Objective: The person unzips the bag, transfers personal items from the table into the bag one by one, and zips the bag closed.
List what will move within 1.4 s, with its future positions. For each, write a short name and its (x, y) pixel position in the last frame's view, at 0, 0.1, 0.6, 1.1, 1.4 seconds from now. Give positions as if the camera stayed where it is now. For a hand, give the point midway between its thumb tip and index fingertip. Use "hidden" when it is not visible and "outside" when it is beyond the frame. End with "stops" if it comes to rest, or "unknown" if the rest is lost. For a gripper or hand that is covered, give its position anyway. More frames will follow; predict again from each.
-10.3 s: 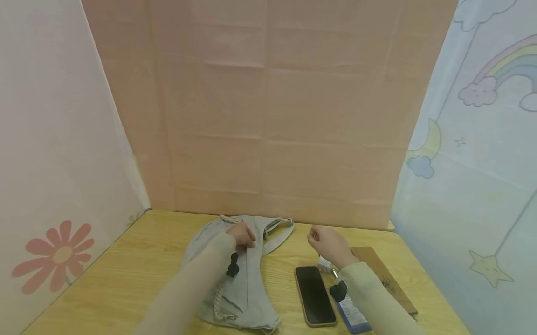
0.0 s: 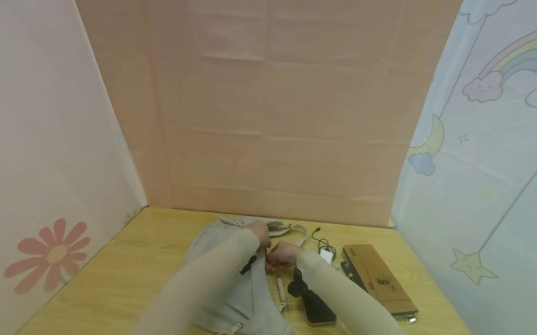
left hand: (269, 245) (268, 251) (263, 241) (260, 229) (256, 226)

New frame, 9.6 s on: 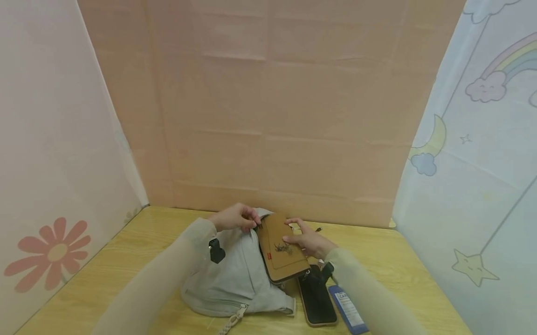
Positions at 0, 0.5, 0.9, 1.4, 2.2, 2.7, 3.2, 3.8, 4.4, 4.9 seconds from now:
brown leather wallet: (282, 247) (283, 243) (278, 243) (275, 247) (273, 251) (270, 247) (270, 244) (270, 243) hidden hidden
right hand: (289, 232) (290, 227) (286, 230) (284, 233) (279, 236) (277, 233) (277, 231) (267, 239) (268, 251) (268, 256)

